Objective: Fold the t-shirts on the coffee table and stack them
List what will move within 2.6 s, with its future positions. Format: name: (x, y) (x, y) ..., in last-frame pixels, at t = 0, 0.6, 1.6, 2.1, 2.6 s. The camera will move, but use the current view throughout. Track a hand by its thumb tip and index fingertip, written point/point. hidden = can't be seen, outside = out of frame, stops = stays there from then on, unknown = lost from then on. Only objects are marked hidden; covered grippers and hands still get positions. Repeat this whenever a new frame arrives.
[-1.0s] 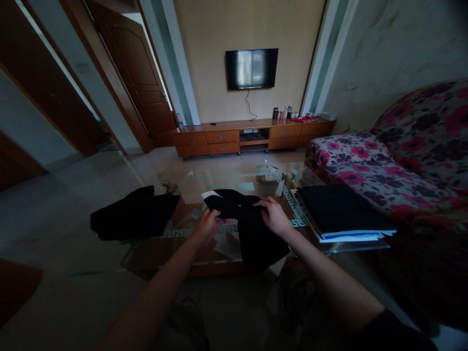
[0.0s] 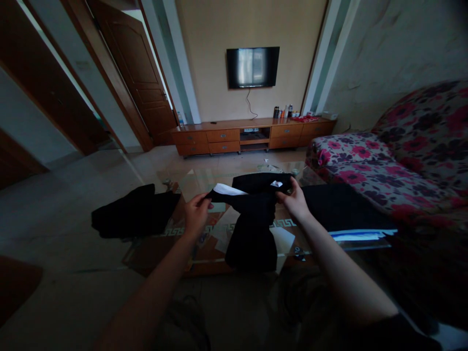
black t-shirt with red logo and white trim: (252, 219) (254, 227) (247, 237) (248, 250) (251, 258)
left hand: (210, 199)/(211, 194) (242, 218)/(237, 203) (208, 200)/(206, 197) (232, 225)/(235, 212) (232, 279)/(231, 261)
right hand: (275, 193)/(284, 176) (275, 206)/(273, 178) (283, 202)/(288, 192) (251, 219)/(233, 211) (242, 233)/(239, 226)

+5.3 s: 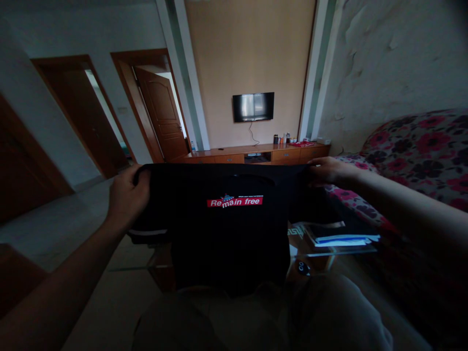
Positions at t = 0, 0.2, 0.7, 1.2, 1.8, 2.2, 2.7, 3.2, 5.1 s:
black t-shirt with red logo and white trim: (231, 229) (236, 225) (234, 223) (244, 218) (247, 225) (248, 233) (248, 233) (247, 231) (248, 240)
left hand: (148, 171)/(154, 173) (146, 171)/(151, 176) (118, 173)/(125, 176) (176, 171)/(177, 173) (211, 187)/(210, 185) (222, 202)/(222, 202) (226, 204)/(225, 203) (231, 213)/(225, 209) (201, 222)/(200, 222)
right hand: (304, 169)/(303, 171) (310, 157)/(311, 160) (325, 152)/(329, 158) (299, 156)/(305, 159) (278, 180)/(284, 183) (266, 200)/(267, 199) (260, 201)/(261, 199) (258, 210)/(263, 205) (261, 221)/(267, 213)

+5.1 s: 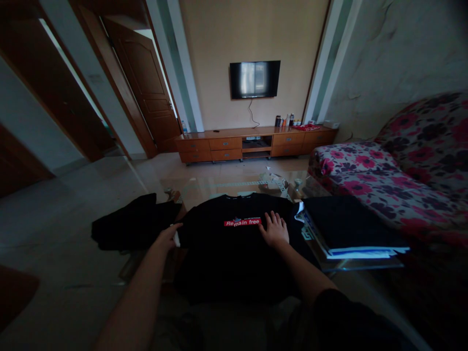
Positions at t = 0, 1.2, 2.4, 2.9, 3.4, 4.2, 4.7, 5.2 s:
left hand: (185, 225)/(184, 225) (214, 230)/(208, 222) unknown
right hand: (260, 224)/(267, 214) (260, 224)/(266, 214) (287, 219)/(290, 218) unknown

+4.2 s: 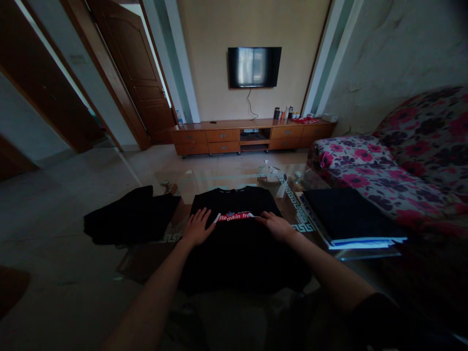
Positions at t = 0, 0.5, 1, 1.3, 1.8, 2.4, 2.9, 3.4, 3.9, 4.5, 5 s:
black t-shirt with red logo and white trim: (238, 240) (240, 240) (241, 239) (240, 240) (239, 238) (239, 238) (236, 231) (238, 224) (240, 226) stops
left hand: (214, 224)/(210, 212) (214, 224)/(210, 211) (217, 224)/(212, 211) (217, 226)/(215, 211) (215, 217)/(214, 209) (210, 208)/(201, 198) (213, 198)/(203, 189) (212, 189)/(209, 186) (212, 208)/(209, 202) (212, 218)/(208, 206) (203, 216)/(200, 207)
right hand: (271, 228)/(254, 219) (294, 232)/(285, 219) (290, 219)/(288, 217) (266, 222)/(262, 211) unknown

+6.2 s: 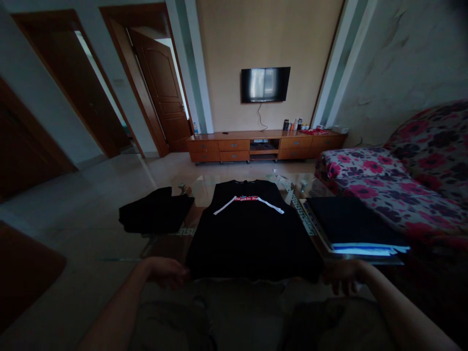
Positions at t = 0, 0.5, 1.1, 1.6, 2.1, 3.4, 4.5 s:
black t-shirt with red logo and white trim: (250, 228) (249, 228) (249, 229) (249, 224) (249, 219) (248, 236) (248, 225)
left hand: (187, 274)/(187, 279) (195, 279)/(188, 284) (195, 233)/(198, 235) (199, 232)/(197, 218) (196, 232)/(199, 221) (159, 265)/(161, 264) (198, 230)/(205, 226)
right hand: (326, 289)/(327, 289) (318, 284)/(323, 287) (313, 232)/(306, 231) (307, 235)/(303, 217) (315, 229)/(309, 215) unknown

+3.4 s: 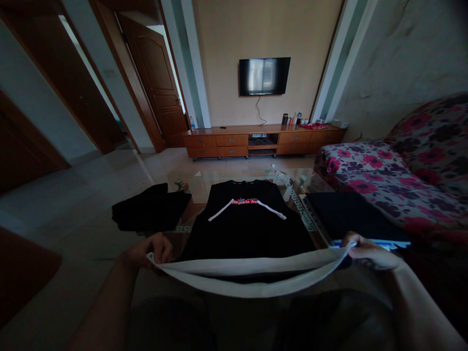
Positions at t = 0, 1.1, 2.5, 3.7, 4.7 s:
black t-shirt with red logo and white trim: (246, 234) (246, 222) stops
left hand: (151, 267)/(154, 265) (195, 228)/(201, 223) (194, 229)/(201, 212) (228, 234)/(226, 219) (217, 239)/(207, 222)

